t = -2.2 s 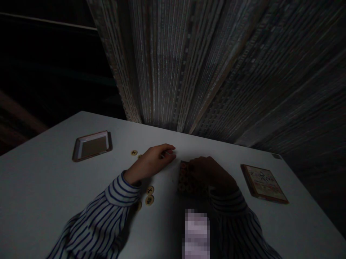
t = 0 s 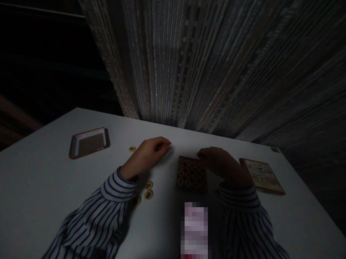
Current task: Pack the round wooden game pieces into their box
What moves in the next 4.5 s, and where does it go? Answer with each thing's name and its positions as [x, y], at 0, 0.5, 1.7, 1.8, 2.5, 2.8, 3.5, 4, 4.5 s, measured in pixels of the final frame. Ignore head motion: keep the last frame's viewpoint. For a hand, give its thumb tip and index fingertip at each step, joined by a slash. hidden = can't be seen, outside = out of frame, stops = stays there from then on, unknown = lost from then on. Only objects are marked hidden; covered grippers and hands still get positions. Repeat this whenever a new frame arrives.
round wooden game piece: [138, 200] [138, 200] [138, 200] [138, 199] [136, 193] [134, 187] [140, 181] [143, 180] [146, 177]
left hand: [171, 146]/[172, 146] [167, 140]/[165, 141] [138, 194]/[140, 184] [140, 200]/[141, 186] [138, 197]/[139, 189] [137, 191]/[140, 182] [145, 185]/[146, 174] [148, 180]/[149, 172] [148, 175]/[150, 171]
right hand: [202, 157]/[200, 159] [202, 150]/[195, 145] [190, 164]/[182, 158] [190, 163]/[182, 158] [186, 166]/[178, 160] [185, 168]/[177, 162] [183, 169]/[175, 164] stops

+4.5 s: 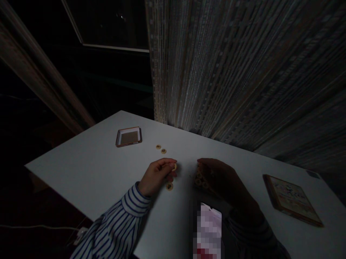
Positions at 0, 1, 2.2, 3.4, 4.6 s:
round wooden game piece: [174, 167] [178, 166] [193, 163] hidden hidden
left hand: [177, 165]/[176, 164] [181, 165]/[182, 160] [192, 161]/[193, 157] [189, 160]/[190, 160] [186, 163]/[188, 161]
right hand: [205, 166]/[197, 163] [204, 168]/[196, 163] [196, 167]/[193, 163] [207, 165]/[204, 158] [202, 167]/[201, 166]

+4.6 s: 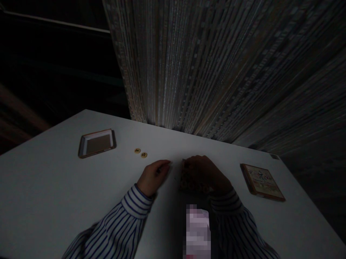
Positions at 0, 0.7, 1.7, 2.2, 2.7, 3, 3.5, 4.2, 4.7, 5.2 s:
round wooden game piece: [153, 196] [153, 196] [153, 196] [153, 196] [153, 196] [153, 196] [153, 196] [153, 195] [151, 195] [158, 179]
left hand: [169, 167]/[172, 163] [168, 166]/[170, 163] [168, 167]/[170, 164] [168, 166]/[170, 163] [161, 160]/[162, 160] [155, 170]/[155, 169] [152, 194]/[147, 185] [153, 199]/[149, 191] [151, 198]/[150, 189] [158, 180]/[158, 173]
right hand: [186, 167]/[186, 167] [186, 169]/[185, 167] [188, 169]/[184, 167] [190, 164]/[188, 164] [193, 161]/[187, 160] [191, 164]/[187, 163] [179, 172]/[174, 169] [176, 176]/[171, 172] [177, 176]/[172, 172] [181, 173]/[176, 169]

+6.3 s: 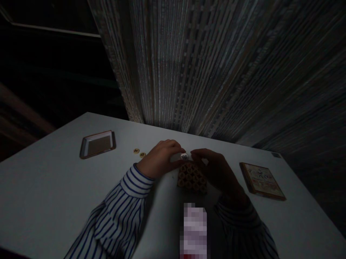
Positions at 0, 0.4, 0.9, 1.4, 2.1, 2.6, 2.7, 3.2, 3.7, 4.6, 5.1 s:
left hand: [184, 161]/[187, 154] [183, 161]/[186, 154] [182, 157]/[184, 153] [184, 155]/[185, 151] [183, 151]/[182, 151] [183, 150]/[186, 152] [183, 150]/[187, 152] [182, 151]/[184, 152] [178, 151]/[179, 148] [176, 156]/[176, 152] [176, 155]/[176, 152]
right hand: [194, 156]/[189, 156] [189, 156]/[186, 154] [189, 156]/[186, 151] [188, 156]/[184, 151] [187, 157]/[180, 153] [186, 157]/[183, 151] [186, 157]/[182, 150] [185, 158]/[183, 153] [188, 156]/[186, 153] [186, 163]/[187, 165] [187, 163]/[186, 165]

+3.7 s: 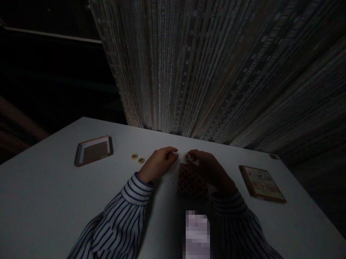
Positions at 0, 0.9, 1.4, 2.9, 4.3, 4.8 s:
left hand: [178, 155]/[179, 152] [176, 161]/[176, 156] [175, 160]/[176, 156] [175, 160]/[175, 156] [176, 196]/[176, 185] [178, 199]/[182, 189]
right hand: [188, 161]/[186, 158] [186, 167]/[187, 170] [187, 168]/[186, 169] [187, 167]/[184, 168] [206, 198]/[200, 189] [205, 198]/[200, 190]

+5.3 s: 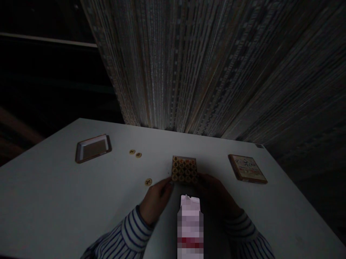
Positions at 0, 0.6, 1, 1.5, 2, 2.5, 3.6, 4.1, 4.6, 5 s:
round wooden game piece: [148, 182] [148, 182] [148, 182] [148, 182] [148, 180] [146, 178] [170, 161] [175, 160] stops
left hand: [172, 185]/[175, 177] [162, 184]/[165, 179] [144, 175]/[146, 173] [150, 186]/[149, 176] [149, 183]/[149, 177] [153, 179]/[145, 179] [174, 160]/[168, 162] [177, 157]/[172, 160] [175, 157]/[175, 158] [174, 158]/[173, 158]
right hand: [196, 182]/[192, 176] [201, 178]/[198, 175] [190, 171]/[188, 174] [173, 165]/[171, 164] [170, 171]/[167, 169] [171, 171]/[167, 168] [179, 162]/[177, 165] [178, 163]/[175, 163] [179, 160]/[176, 161] [177, 163]/[173, 159]

